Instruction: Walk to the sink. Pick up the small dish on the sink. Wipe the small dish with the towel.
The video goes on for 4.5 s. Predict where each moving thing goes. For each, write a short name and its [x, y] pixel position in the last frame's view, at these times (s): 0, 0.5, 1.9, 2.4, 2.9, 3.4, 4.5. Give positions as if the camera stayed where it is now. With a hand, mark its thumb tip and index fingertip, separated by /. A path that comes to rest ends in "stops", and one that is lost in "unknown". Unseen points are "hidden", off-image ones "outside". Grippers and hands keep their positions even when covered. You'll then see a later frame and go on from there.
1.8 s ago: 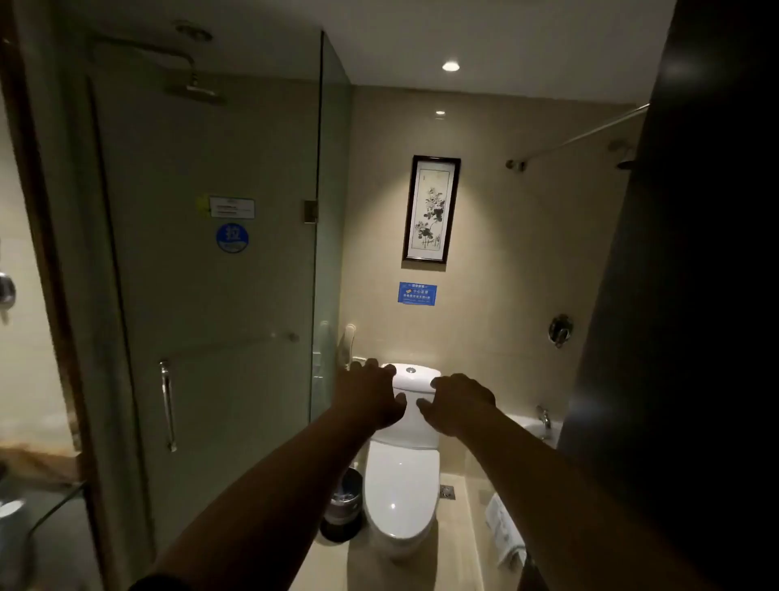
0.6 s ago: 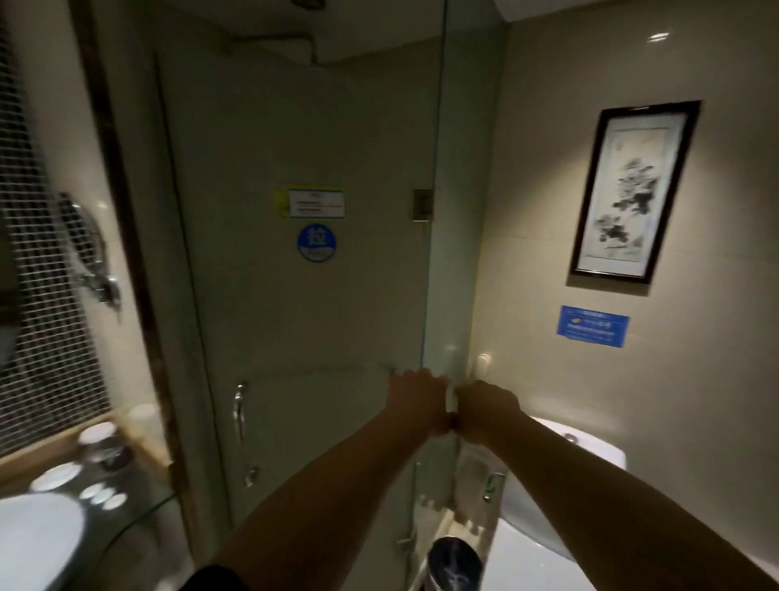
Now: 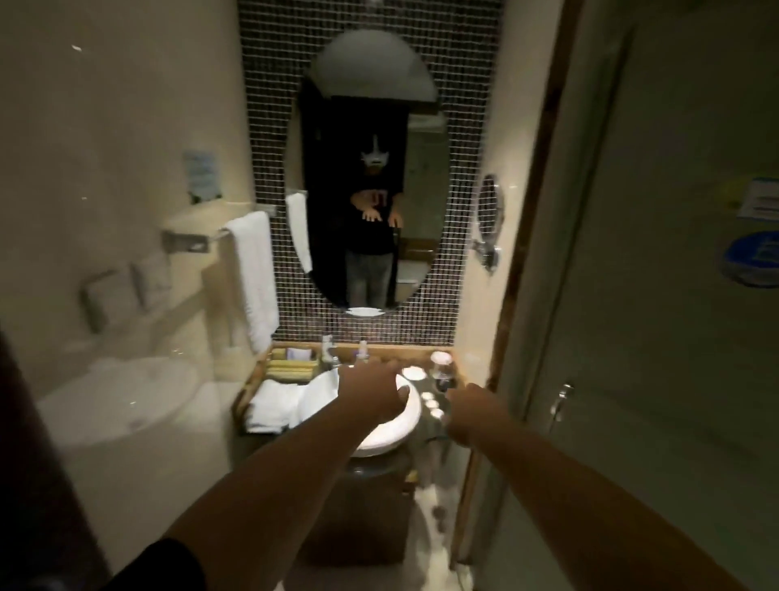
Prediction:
left hand: [411, 387]/[399, 367] [323, 389]/[316, 372] [366, 335]/[365, 327] [387, 356]/[386, 351] [403, 365]/[401, 359] [398, 369]/[397, 368] [336, 393]/[332, 384]
right hand: [446, 416]/[449, 409] [345, 405]/[349, 388] [382, 325]/[385, 320] [396, 353]/[401, 351] [409, 370]/[412, 363] [403, 379]/[412, 365] [364, 381]/[353, 374]

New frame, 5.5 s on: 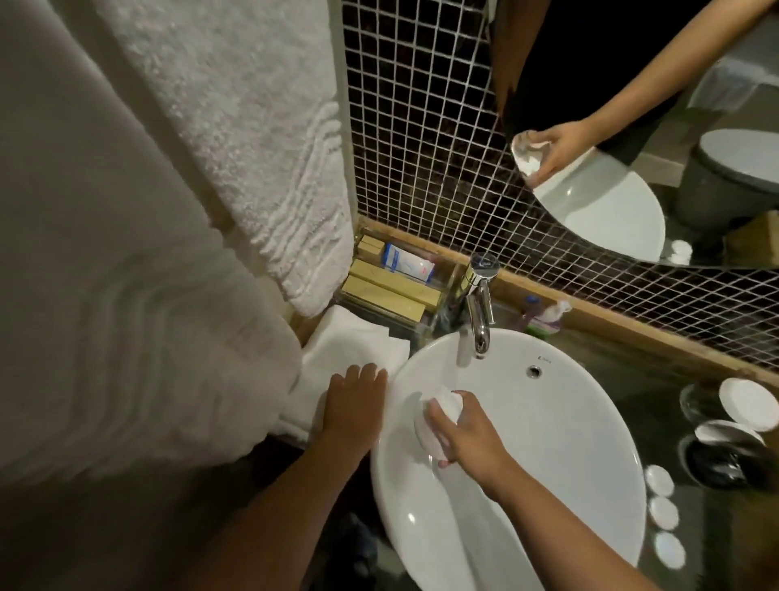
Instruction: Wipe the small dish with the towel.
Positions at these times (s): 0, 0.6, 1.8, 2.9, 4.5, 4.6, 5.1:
white shell-shaped dish: [441, 423] [419, 420] [459, 419] [467, 423] [483, 473] [489, 481] [477, 470]
folded white hand towel: [341, 366] [344, 363] [421, 380] [368, 378] [348, 382] [348, 381] [339, 372]
left hand: [382, 403]/[382, 376] [372, 384]/[380, 347] [437, 416]/[458, 364] [371, 392]/[396, 336] [362, 391]/[345, 357] [374, 412]/[365, 368] [377, 369]/[361, 331]
right hand: [426, 401]/[440, 401] [445, 408]/[441, 404] [483, 388]/[478, 408] [493, 394]/[485, 408] [495, 450]/[476, 439] [503, 461]/[483, 446] [493, 453]/[478, 442]

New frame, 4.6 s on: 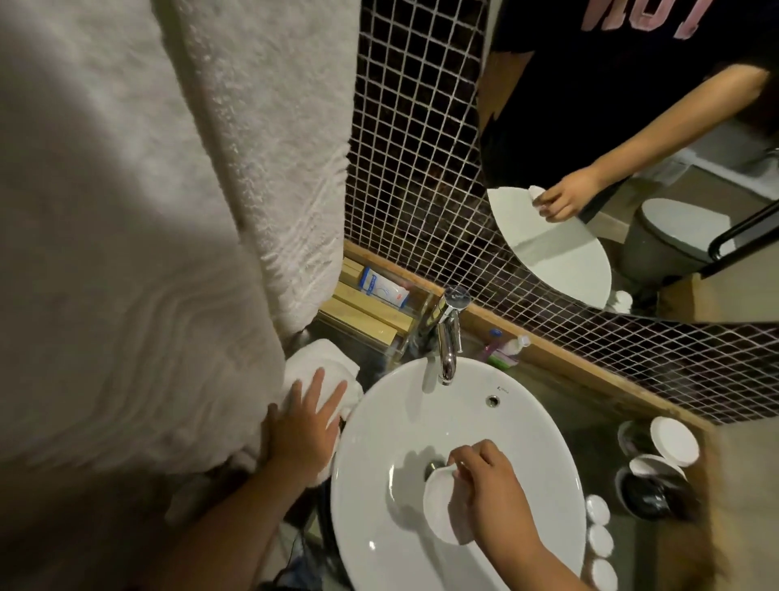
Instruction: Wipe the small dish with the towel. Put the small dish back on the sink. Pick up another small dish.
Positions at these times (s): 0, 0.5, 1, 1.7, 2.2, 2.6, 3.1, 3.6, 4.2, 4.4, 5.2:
white shell-shaped dish: [449, 504] [437, 497] [487, 452] [587, 447] [583, 432] [579, 423] [570, 424] [567, 421] [575, 421] stops
folded white hand towel: [316, 400] [308, 390] [329, 370] stops
left hand: [339, 432]/[335, 387] [347, 390]/[335, 350] [496, 442]/[497, 422] [578, 426]/[591, 430] [600, 410]/[597, 406] [590, 428]/[592, 394] [582, 425]/[579, 398] [580, 423]/[576, 393] [621, 489]/[627, 467] [631, 530]/[633, 514] [607, 520]/[607, 509]
right hand: [463, 485]/[446, 469] [454, 477]/[440, 466] [499, 431]/[486, 408] [569, 471]/[612, 428] [577, 444]/[613, 404] [580, 438]/[601, 401] [573, 438]/[591, 402] [567, 441]/[589, 399] [622, 504]/[658, 469] [636, 553]/[656, 523] [577, 576]/[597, 560]

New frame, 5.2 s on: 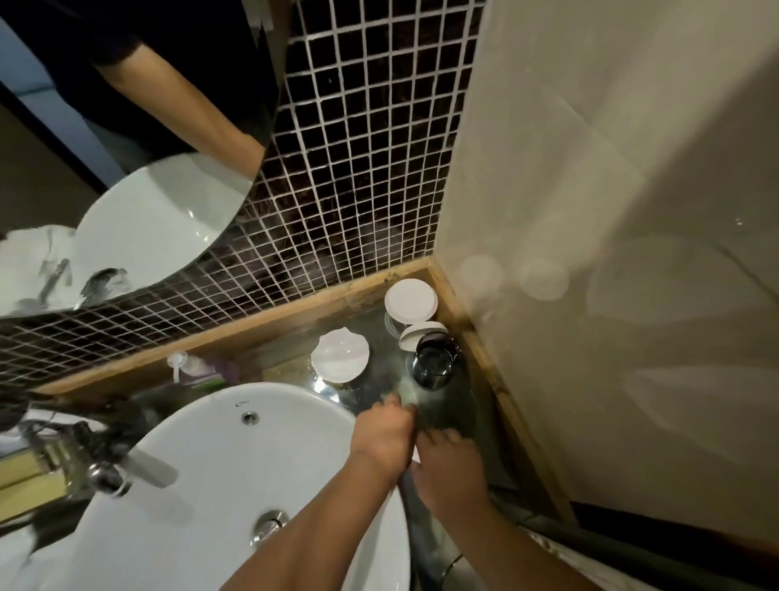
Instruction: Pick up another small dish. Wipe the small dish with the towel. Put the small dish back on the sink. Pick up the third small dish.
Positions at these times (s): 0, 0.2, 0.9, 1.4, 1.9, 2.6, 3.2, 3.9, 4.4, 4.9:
small round white dish: [416, 453] [419, 456] [374, 404] [353, 357] [339, 359] [329, 361] [339, 358] [339, 358] hidden hidden
small round white dish: [437, 476] [437, 476] [437, 476] [437, 476] [437, 476] [437, 476] [437, 476] [352, 383] [330, 359] [337, 357]
left hand: [405, 428]/[404, 414] [392, 422]/[398, 401] [348, 357]/[339, 338] [324, 361]/[311, 341] [313, 369]/[307, 348] [317, 376]/[310, 352] [383, 455]/[381, 417] [324, 390]/[324, 371] [316, 365]/[319, 343] [324, 364]/[332, 346]
right hand: [417, 502]/[422, 470] [415, 475]/[417, 460] [364, 411]/[364, 392] [343, 362]/[347, 347] [329, 362]/[340, 338] [333, 371]/[328, 339] [448, 494]/[451, 460] [345, 388]/[349, 368] [319, 359]/[322, 354] [333, 366]/[327, 347]

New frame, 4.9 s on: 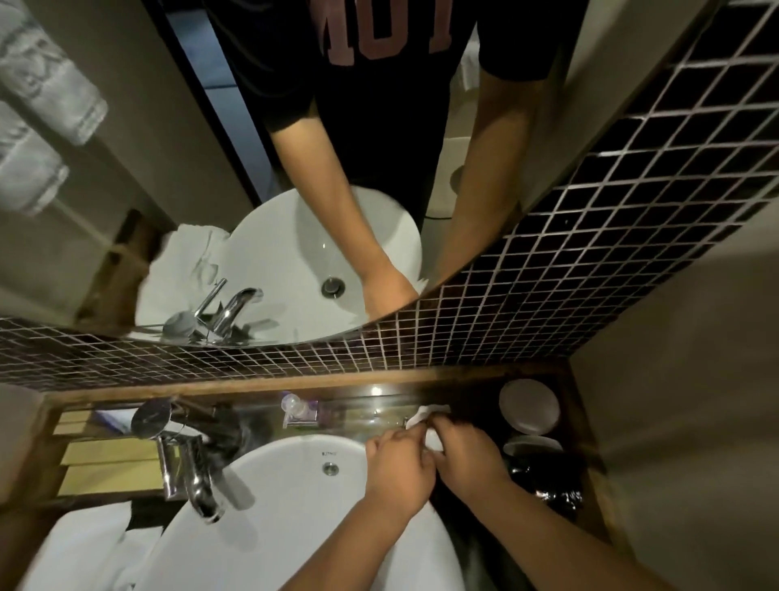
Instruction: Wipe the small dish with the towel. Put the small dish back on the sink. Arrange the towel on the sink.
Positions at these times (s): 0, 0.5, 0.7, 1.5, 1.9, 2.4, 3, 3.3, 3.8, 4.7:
folded white hand towel: [88, 548] [88, 548] [88, 548] [88, 548] [88, 548] [88, 548] [88, 548] [88, 548] outside outside
left hand: [423, 447]/[433, 427] [427, 460]/[419, 414] [426, 472]/[418, 425] [435, 521]/[421, 459] [439, 493]/[418, 450] [425, 481]/[411, 447] [273, 577]/[267, 504] outside outside outside
right hand: [428, 449]/[425, 424] [433, 469]/[434, 412] [431, 471]/[436, 413] [426, 452]/[435, 398] [445, 451]/[436, 414] [430, 459]/[431, 404] [347, 507]/[365, 445] outside outside/[64, 587] outside

